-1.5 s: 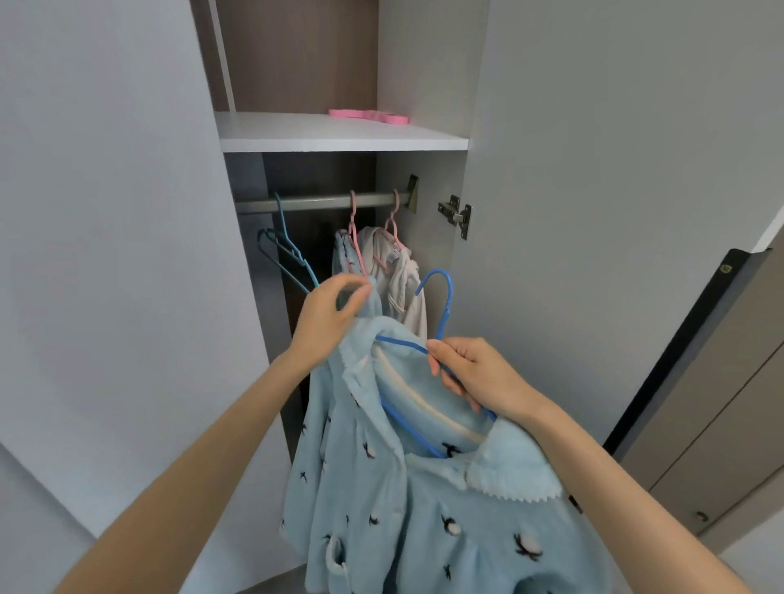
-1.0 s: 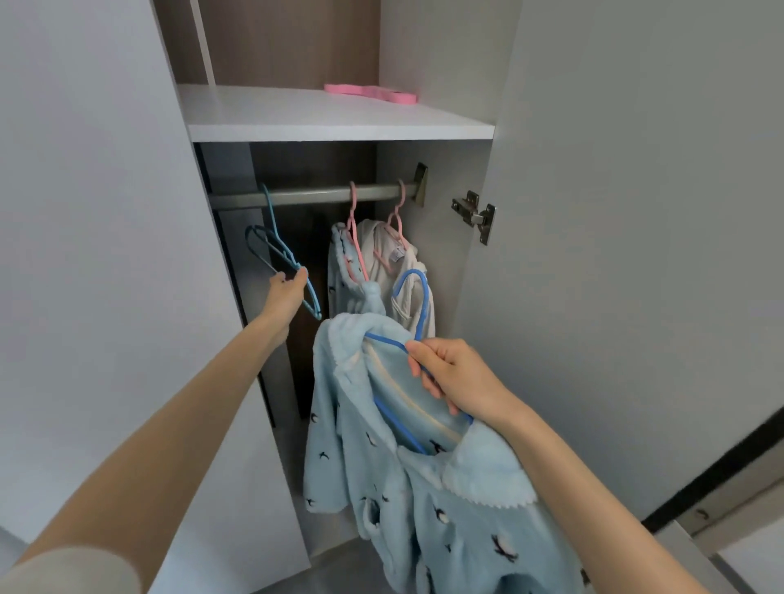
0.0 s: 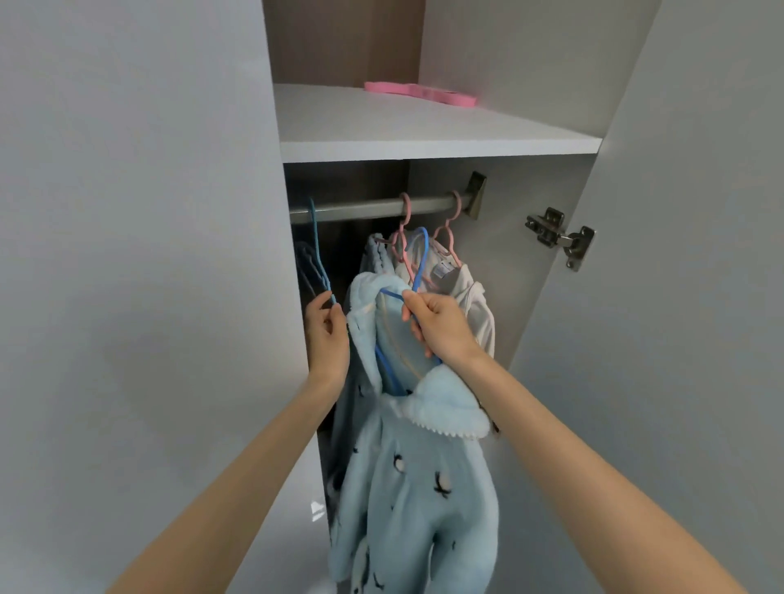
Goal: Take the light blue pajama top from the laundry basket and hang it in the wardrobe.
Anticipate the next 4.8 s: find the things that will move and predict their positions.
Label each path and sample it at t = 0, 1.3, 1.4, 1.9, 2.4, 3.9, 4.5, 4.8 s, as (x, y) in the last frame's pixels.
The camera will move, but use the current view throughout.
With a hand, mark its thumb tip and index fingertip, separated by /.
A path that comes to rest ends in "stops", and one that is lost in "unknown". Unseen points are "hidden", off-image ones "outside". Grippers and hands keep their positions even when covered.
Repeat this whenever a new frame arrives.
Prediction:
light blue pajama top on blue hanger: (414, 453) (370, 414) stops
light blue wire hanger: (318, 267) (328, 281) stops
white wardrobe door: (153, 294) (153, 294) (153, 294) (62, 338) (40, 418) outside outside outside
left hand: (333, 306)/(328, 292) (361, 331)/(323, 299) (363, 349)/(323, 320) (324, 415)/(316, 409) (318, 558)/(308, 541) unknown
right hand: (406, 290)/(405, 322) (371, 267)/(369, 265) (373, 272)/(369, 262) (417, 354)/(406, 338) (433, 476)/(414, 457) outside outside outside

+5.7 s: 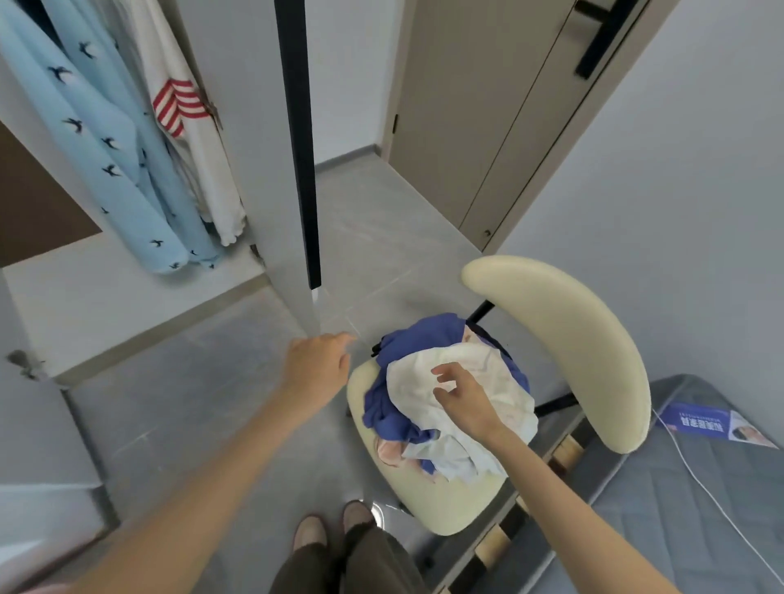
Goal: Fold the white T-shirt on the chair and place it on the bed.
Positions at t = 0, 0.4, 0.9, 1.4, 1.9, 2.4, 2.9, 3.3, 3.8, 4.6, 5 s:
white T-shirt: (459, 398) (459, 398) (462, 402) (472, 427) (494, 446) (514, 472) (518, 504) (525, 534) outside (523, 526) (529, 541)
left hand: (342, 345)/(352, 327) (386, 397)/(395, 364) (414, 419)/(420, 393) (418, 426)/(421, 421) (436, 437)/(442, 440) (535, 461)/(529, 458) (541, 469)/(545, 479) (480, 470)/(481, 467) outside (440, 425)/(436, 410) (442, 442)/(451, 451)
right hand: (439, 388)/(434, 374) (435, 411)/(430, 398) (423, 421)/(420, 412) (456, 460)/(452, 432) (496, 479)/(502, 463) (497, 465)/(519, 440) (529, 458)/(535, 436) (627, 465)/(628, 457) outside (625, 452)/(615, 450) (644, 451)/(620, 441)

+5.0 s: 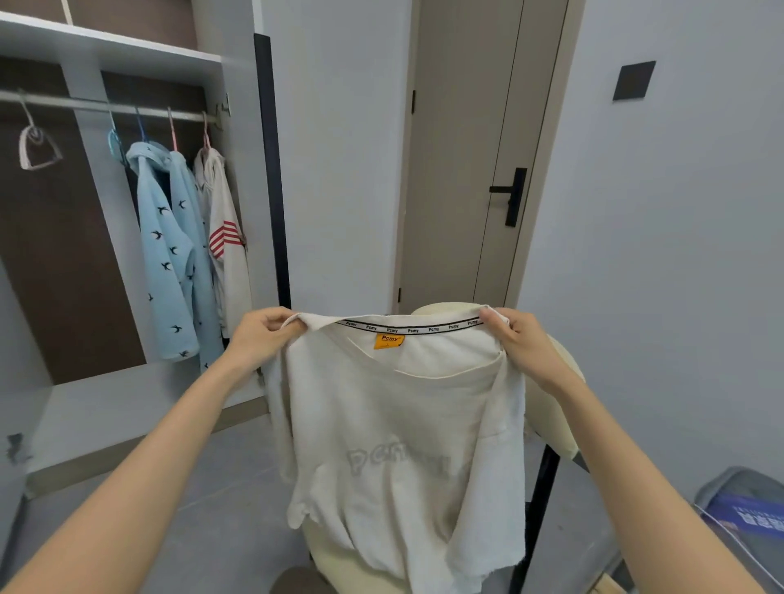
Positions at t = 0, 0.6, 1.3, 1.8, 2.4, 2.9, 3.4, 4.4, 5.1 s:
white T-shirt: (402, 453) (379, 456) (392, 361) (415, 243) (423, 340) (405, 436) (395, 452) (383, 511) (374, 511)
left hand: (307, 321)/(311, 322) (278, 295)/(295, 305) (252, 161)/(262, 191) outside (296, 86)/(301, 116) (336, 298)/(333, 317) (343, 337)/(344, 345) (308, 534)/(298, 528) (310, 530)/(314, 525)
right hand: (479, 306)/(484, 335) (453, 369)/(442, 381) (512, 132)/(502, 121) outside (555, 81)/(541, 84) (481, 312)/(476, 318) (452, 346)/(451, 349) (393, 521)/(383, 514) (367, 560)/(348, 559)

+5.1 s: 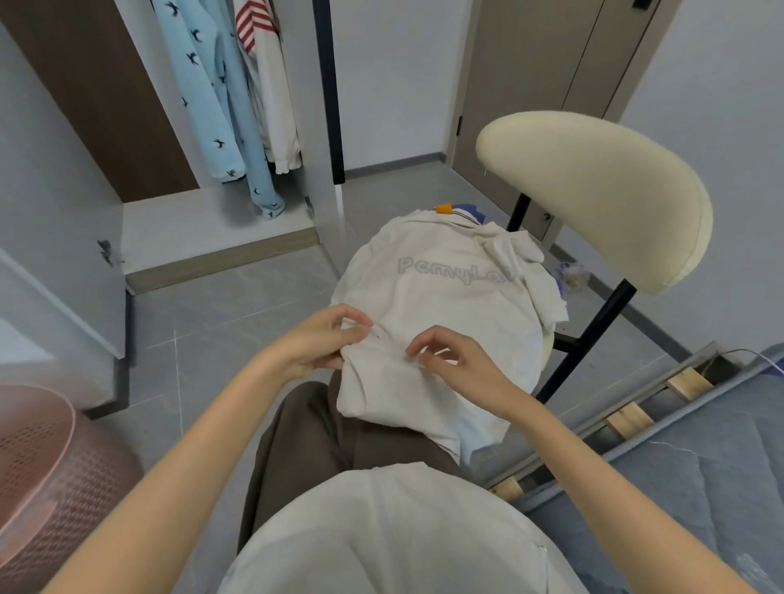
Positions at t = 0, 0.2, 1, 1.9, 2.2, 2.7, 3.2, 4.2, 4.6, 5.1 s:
white T-shirt: (435, 318) (441, 316) (450, 315) (468, 310) (469, 310) (446, 310) (441, 310) (439, 318) (443, 319) (444, 322)
left hand: (371, 328)/(374, 324) (366, 310)/(374, 309) (391, 320)/(401, 304) (413, 255)/(431, 257) (384, 215)/(410, 217) (269, 208)/(290, 199) (304, 268)/(301, 249) (292, 285)/(303, 273) (284, 279)/(301, 271) (275, 266)/(289, 261)
right hand: (426, 357)/(409, 353) (393, 384)/(402, 350) (420, 330)/(431, 357) (416, 323)/(442, 310) (443, 337)/(450, 326) (546, 324)/(533, 316) (515, 310)/(510, 316) (412, 367)/(408, 352) (426, 363)/(429, 361) (421, 397)/(415, 396)

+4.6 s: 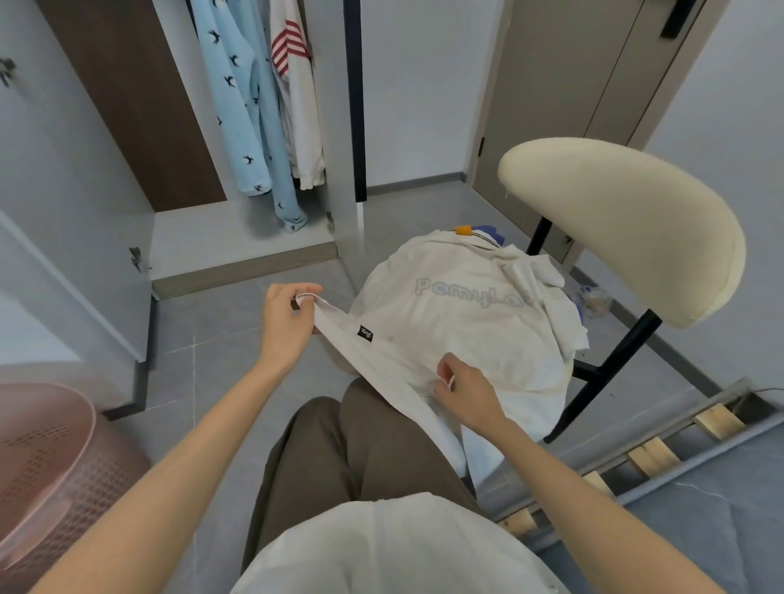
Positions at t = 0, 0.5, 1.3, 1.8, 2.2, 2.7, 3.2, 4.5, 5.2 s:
white T-shirt: (459, 340) (460, 344) (463, 338) (462, 339) (457, 340) (457, 336) (459, 339) (451, 305) (460, 317)
left hand: (304, 294)/(320, 286) (295, 281)/(309, 276) (318, 274)/(332, 270) (307, 269)/(319, 266) (293, 295)/(316, 296) (291, 293)/(316, 295) (294, 282)/(318, 286) (345, 221)/(347, 223) (392, 256)/(379, 252)
right hand: (439, 384)/(443, 383) (434, 418)/(427, 418) (371, 370)/(393, 354) (401, 377)/(409, 368) (439, 352)/(436, 345) (429, 368)/(405, 347) (419, 381)/(435, 390) (481, 235)/(477, 239) (477, 251)/(477, 254)

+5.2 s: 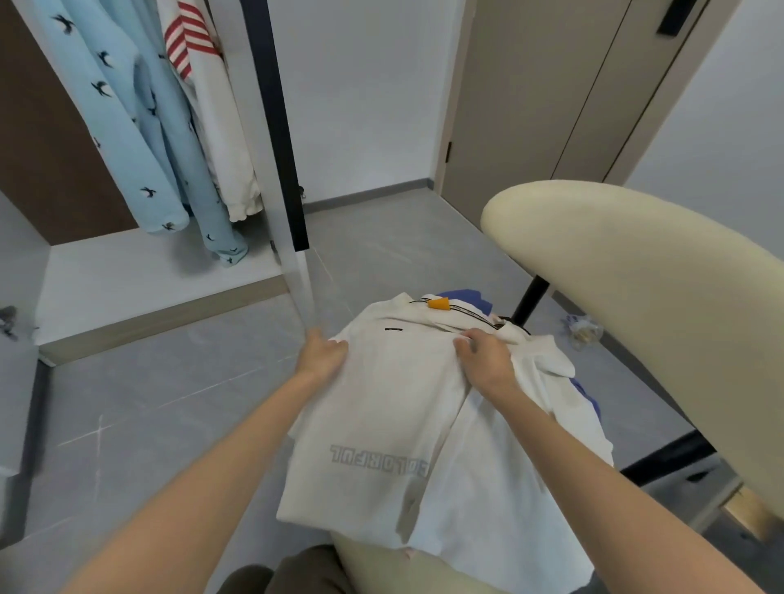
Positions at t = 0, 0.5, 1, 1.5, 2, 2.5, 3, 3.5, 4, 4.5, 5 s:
white T-shirt: (441, 435) (447, 442) (453, 447) (463, 452) (467, 440) (467, 436) (460, 434) (459, 435) (457, 435) (465, 443) (468, 447)
left hand: (342, 346)/(326, 334) (400, 420)/(408, 381) (380, 459)/(396, 408) (427, 440)/(440, 393) (444, 443)/(452, 402) (457, 367)/(459, 340) (446, 334)/(436, 331) (503, 446)/(499, 419) (441, 574)/(471, 554) (447, 567)/(462, 569) outside
right hand: (460, 337)/(460, 336) (457, 453)/(453, 452) (407, 558)/(424, 523) (648, 445)/(638, 451) (662, 427)/(651, 414) (541, 391)/(535, 357) (549, 355)/(553, 362) (580, 430)/(580, 433) (556, 540)/(586, 537) (619, 579)/(628, 581) outside/(670, 591)

